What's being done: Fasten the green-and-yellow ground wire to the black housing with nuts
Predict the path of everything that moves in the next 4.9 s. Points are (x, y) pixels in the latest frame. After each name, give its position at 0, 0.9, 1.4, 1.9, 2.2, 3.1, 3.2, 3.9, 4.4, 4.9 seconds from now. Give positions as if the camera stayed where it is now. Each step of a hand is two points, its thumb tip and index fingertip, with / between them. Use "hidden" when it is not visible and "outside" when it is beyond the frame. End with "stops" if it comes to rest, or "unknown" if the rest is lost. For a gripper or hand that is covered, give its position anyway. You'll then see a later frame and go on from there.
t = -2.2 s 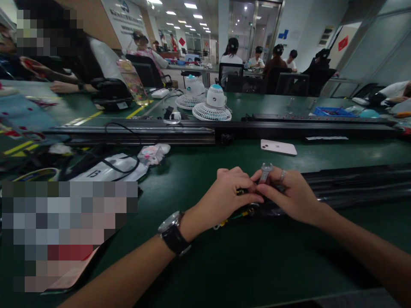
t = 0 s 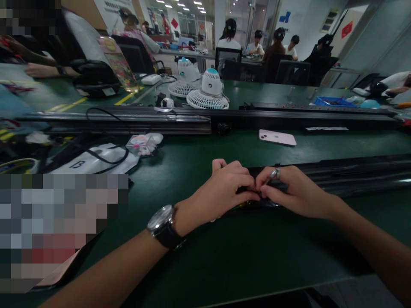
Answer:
small silver wrench: (270, 177) (261, 170) (268, 170) (270, 171) (275, 171) (271, 177) (272, 177) (287, 162) (285, 159) (283, 158)
left hand: (260, 198)/(254, 199) (257, 192)/(250, 190) (260, 191)/(250, 188) (261, 190)/(257, 192) (260, 191)/(260, 195) (257, 193)/(253, 197) (257, 193)/(255, 197) (245, 192)/(252, 193) (246, 190)/(248, 194) (250, 192)/(251, 197)
right hand: (261, 191)/(260, 196) (258, 184)/(253, 189) (262, 184)/(259, 191) (260, 183)/(260, 186) (260, 181)/(264, 188) (259, 188)/(259, 192) (259, 188)/(260, 192) (286, 154)/(284, 159) (281, 154)/(279, 160) (279, 154)/(277, 160)

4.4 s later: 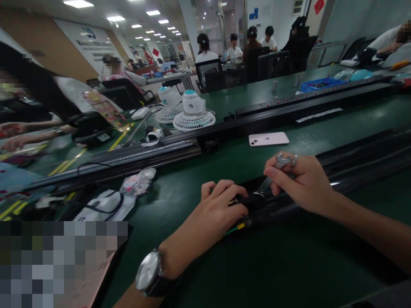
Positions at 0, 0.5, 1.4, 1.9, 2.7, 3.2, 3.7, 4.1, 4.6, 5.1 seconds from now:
small silver wrench: (272, 175) (270, 173) (269, 174) (269, 175) (267, 177) (267, 177) (269, 177) (269, 177) (242, 175) (236, 187)
left hand: (242, 213)/(246, 216) (246, 214)/(249, 219) (248, 220)/(250, 223) (249, 221)/(249, 224) (249, 221)/(250, 219) (248, 222)/(249, 220) (244, 222)/(246, 219) (239, 220)/(238, 223) (215, 215)/(219, 221) (215, 217)/(216, 220)
right hand: (265, 171)/(266, 177) (264, 170)/(265, 176) (263, 173)/(265, 180) (263, 174)/(264, 180) (262, 175)/(264, 181) (262, 176)/(264, 182) (263, 174)/(265, 181) (263, 175)/(264, 181) (237, 179)/(239, 184) (230, 190)/(232, 195)

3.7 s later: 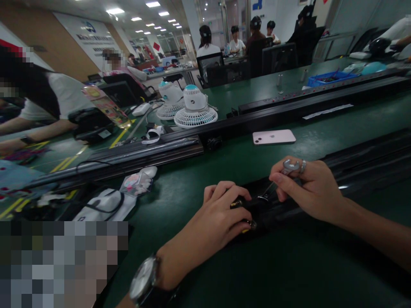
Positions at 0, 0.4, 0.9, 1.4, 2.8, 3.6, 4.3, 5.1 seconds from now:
small silver wrench: (277, 179) (277, 179) (248, 176) (241, 189) (248, 180) (250, 180) (243, 186) (239, 184)
left hand: (249, 225)/(251, 223) (243, 224)/(243, 227) (218, 218)/(223, 225) (218, 220)/(219, 223) (219, 219)/(223, 222) (222, 217)/(225, 220) (226, 222)/(229, 223) (227, 220)/(229, 221)
right hand: (271, 176)/(273, 184) (270, 176)/(272, 184) (243, 181)/(244, 186) (235, 191)/(237, 197) (239, 190)/(243, 191) (240, 191)/(244, 194) (236, 196)/(236, 198) (235, 187)/(238, 195)

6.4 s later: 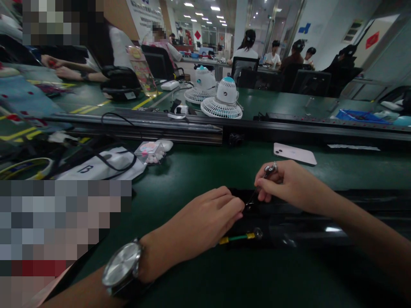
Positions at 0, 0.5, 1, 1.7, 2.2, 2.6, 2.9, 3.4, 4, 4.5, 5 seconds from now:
small silver wrench: (262, 182) (261, 180) (259, 182) (253, 178) (252, 178) (247, 182) (248, 183) (253, 177) (250, 184) (256, 184) (255, 184)
left hand: (238, 215)/(238, 218) (237, 215)/(238, 218) (233, 215)/(236, 219) (233, 217)/(236, 220) (231, 218)/(235, 220) (231, 220)/(234, 221) (230, 221)/(234, 223) (230, 220)/(234, 223) (229, 221)/(233, 222) (231, 221)/(233, 223) (233, 221)/(233, 224)
right hand: (257, 183)/(257, 190) (258, 181)/(257, 188) (255, 186)/(256, 190) (252, 185)/(249, 189) (254, 190)/(246, 193) (251, 189)/(238, 197) (251, 191)/(240, 198) (251, 189)/(243, 194) (251, 196)/(242, 201) (256, 194)/(249, 202) (255, 194)/(246, 202)

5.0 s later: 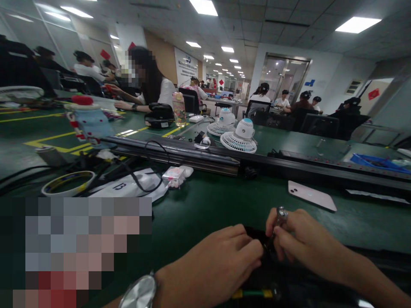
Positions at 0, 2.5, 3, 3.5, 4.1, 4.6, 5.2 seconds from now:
small silver wrench: (278, 222) hidden hidden (298, 235) (305, 219) (303, 216) (302, 215)

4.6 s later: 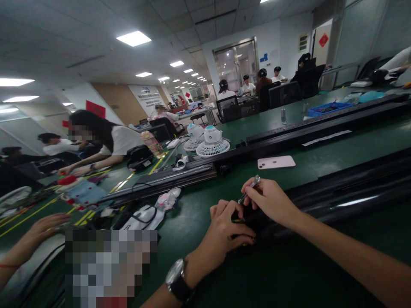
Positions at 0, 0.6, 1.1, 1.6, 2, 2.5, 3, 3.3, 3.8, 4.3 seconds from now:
small silver wrench: (249, 189) (250, 189) (250, 190) (249, 191) (250, 190) (250, 190) (251, 191) (251, 191) (254, 194) (250, 201)
left hand: (255, 244)/(256, 237) (255, 244)/(256, 237) (255, 242)/(256, 238) (255, 242)/(253, 235) (254, 242)/(254, 236) (254, 241)/(254, 231) (252, 239)/(253, 232) (252, 241)/(249, 234) (239, 232)/(241, 231) (233, 224)/(231, 222)
right hand: (246, 189)/(243, 194) (248, 188)/(244, 192) (248, 189)/(245, 192) (247, 189)/(244, 192) (248, 189)/(245, 193) (247, 189)/(245, 193) (248, 189)/(246, 192) (250, 189)/(246, 191) (252, 191)/(250, 198) (245, 205)/(244, 211)

